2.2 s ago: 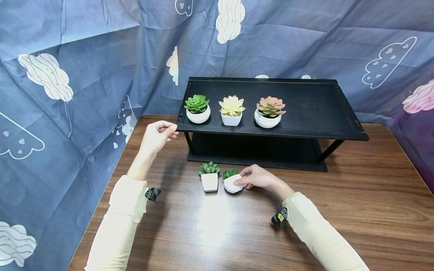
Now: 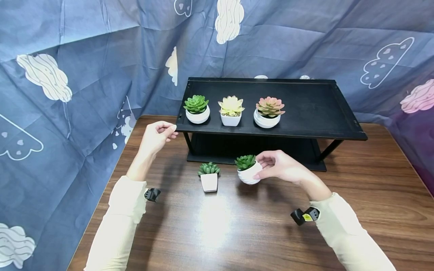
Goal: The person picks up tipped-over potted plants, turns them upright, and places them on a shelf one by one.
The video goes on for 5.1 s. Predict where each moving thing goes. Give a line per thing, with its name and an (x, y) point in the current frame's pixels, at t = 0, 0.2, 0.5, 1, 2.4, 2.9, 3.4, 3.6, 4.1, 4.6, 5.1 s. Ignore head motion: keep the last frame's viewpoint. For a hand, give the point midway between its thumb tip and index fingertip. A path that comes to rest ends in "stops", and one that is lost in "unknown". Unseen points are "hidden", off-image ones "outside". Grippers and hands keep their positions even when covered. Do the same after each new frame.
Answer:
green succulent in round white pot: (248, 169) (252, 164) (259, 157) (274, 145) (309, 119) (307, 116) (305, 114) stops
right hand: (262, 169) (267, 164) (274, 157) (290, 145) (324, 120) (321, 119) (319, 118) stops

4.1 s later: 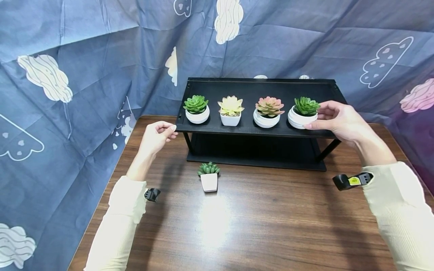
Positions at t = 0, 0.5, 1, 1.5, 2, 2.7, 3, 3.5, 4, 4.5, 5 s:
right hand: (317, 119) (314, 119) (317, 118) (321, 120) (324, 124) (318, 132) (313, 135) (295, 144) (279, 151) (262, 161) (248, 170)

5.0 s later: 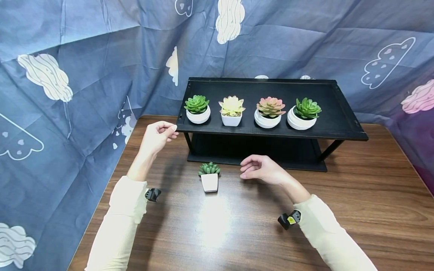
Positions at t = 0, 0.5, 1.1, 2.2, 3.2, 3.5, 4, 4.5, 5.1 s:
right hand: (249, 171) (241, 176) (232, 181) (223, 181) (224, 178) (224, 176) (223, 175) (219, 177) (216, 177)

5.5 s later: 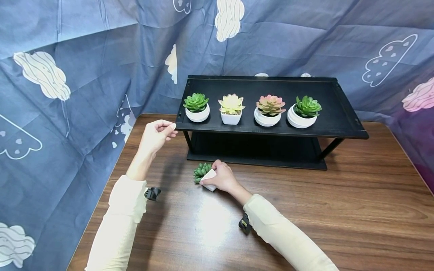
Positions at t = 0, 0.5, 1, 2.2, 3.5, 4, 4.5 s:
dark green succulent in square white pot: (207, 177) (208, 177) (210, 178) (223, 168) (272, 149) (302, 143) (334, 132)
right hand: (214, 177) (216, 177) (218, 178) (235, 168) (287, 151) (319, 145) (351, 137)

